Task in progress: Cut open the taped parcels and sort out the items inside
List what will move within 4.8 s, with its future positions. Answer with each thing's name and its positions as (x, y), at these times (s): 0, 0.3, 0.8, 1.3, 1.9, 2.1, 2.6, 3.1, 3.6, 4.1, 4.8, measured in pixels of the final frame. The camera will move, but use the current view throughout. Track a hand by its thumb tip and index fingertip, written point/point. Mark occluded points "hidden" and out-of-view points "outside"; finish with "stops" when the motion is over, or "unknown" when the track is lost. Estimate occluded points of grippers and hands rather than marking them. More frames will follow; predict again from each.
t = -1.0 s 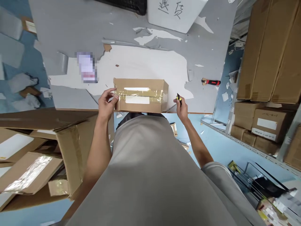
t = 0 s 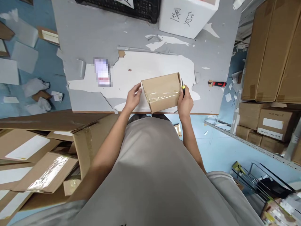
black and yellow utility knife: (183, 89) (179, 88) (115, 95) (111, 97) (169, 107) (195, 102) (226, 108) (239, 109) (227, 114) (220, 109) (208, 109)
right hand: (182, 90)/(183, 84) (184, 90)/(184, 85) (155, 102)/(155, 93) (151, 103)/(152, 97) (173, 107)/(171, 104) (186, 100)/(183, 100) (183, 105)/(179, 104) (182, 103)/(181, 99) (183, 111)/(181, 108) (183, 112)/(181, 108) (180, 107)/(177, 106)

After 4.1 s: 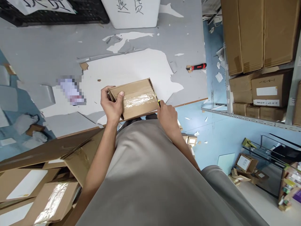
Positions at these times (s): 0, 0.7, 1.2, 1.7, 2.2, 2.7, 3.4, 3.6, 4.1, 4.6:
taped cardboard parcel with long white label: (134, 99) (133, 99) (135, 97) (124, 101) (119, 103) (136, 90) (127, 97) (125, 95) (124, 91) (125, 91)
black and yellow utility knife: (159, 102) (160, 106) (160, 97) (164, 95) (167, 93) stops
green and pink product box: hidden hidden hidden hidden hidden hidden (74, 106) (74, 106) (74, 106) (104, 98)
left hand: (123, 92)/(114, 88) (122, 91)/(113, 87) (122, 92)/(114, 89) (105, 96)/(94, 91) (88, 105)/(88, 115) (109, 93)/(111, 93) (114, 102)/(116, 93) (114, 107)/(111, 93) (118, 114)/(108, 98) (122, 104)/(126, 93)
right hand: (161, 108)/(160, 105) (156, 104)/(155, 104) (158, 99)/(157, 99) unknown

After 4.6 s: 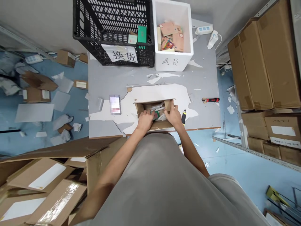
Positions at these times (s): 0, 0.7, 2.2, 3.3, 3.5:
green and pink product box: (155, 114) (159, 105) (71, 111) (62, 140) (73, 143)
left hand: (150, 119)/(154, 111) (141, 114)/(143, 101) (131, 111)/(126, 93) (122, 125)/(124, 107) (125, 128)/(125, 108)
right hand: (165, 109)/(172, 99) (170, 101)/(171, 96) (149, 62)/(154, 61) (148, 76)/(152, 77) (158, 80)/(158, 67)

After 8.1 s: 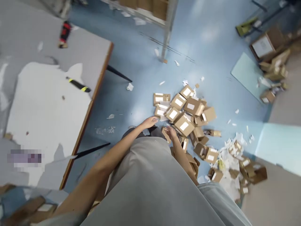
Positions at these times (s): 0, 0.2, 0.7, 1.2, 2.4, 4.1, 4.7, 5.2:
large cardboard parcel with shiny tape: hidden hidden (109, 216) (109, 216) (108, 223) outside (7, 144) (7, 144)
left hand: (161, 121)/(158, 121) (127, 121)/(128, 120) (70, 179)/(78, 171) outside/(93, 214) outside (41, 154)/(31, 149) outside outside
right hand: (165, 120)/(164, 121) (150, 113)/(151, 115) (98, 140)/(98, 136) (64, 196)/(68, 191) outside/(97, 220) (12, 170)/(36, 160) outside outside

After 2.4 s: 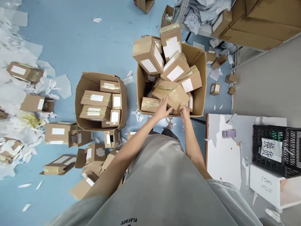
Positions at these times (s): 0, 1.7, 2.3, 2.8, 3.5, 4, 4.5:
large cardboard parcel with shiny tape: (172, 94) (242, 166) (236, 163) (236, 163) (236, 163) (240, 171) (242, 183)
oblong cardboard parcel with white labels: (148, 55) (148, 55) (148, 55) (150, 61) (204, 101) (241, 154) (237, 164)
left hand: (170, 107)/(168, 97) (223, 162)/(227, 161) (162, 86)/(154, 79) (156, 60)/(149, 38) (205, 110)/(212, 85) (232, 160)/(241, 146) (217, 151)/(219, 146)
right hand: (182, 102)/(181, 104) (232, 158)/(224, 156) (195, 96)/(193, 97) (162, 82)/(162, 83) (214, 126)/(210, 124) (240, 181)/(235, 180) (236, 168)/(234, 166)

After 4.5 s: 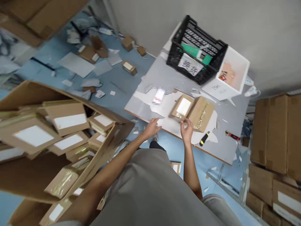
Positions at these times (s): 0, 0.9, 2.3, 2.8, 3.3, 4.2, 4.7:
small yellow-taped parcel with white label: (31, 133) (26, 133) (176, 101) (180, 102) stops
yellow-taped parcel with overlapping labels: outside outside outside outside outside (28, 101) (167, 94)
left hand: (161, 126)/(160, 119) (14, 138)/outside (169, 114)/(165, 106) (101, 130)/(103, 127) outside (48, 128)/outside (169, 112)/(163, 96)

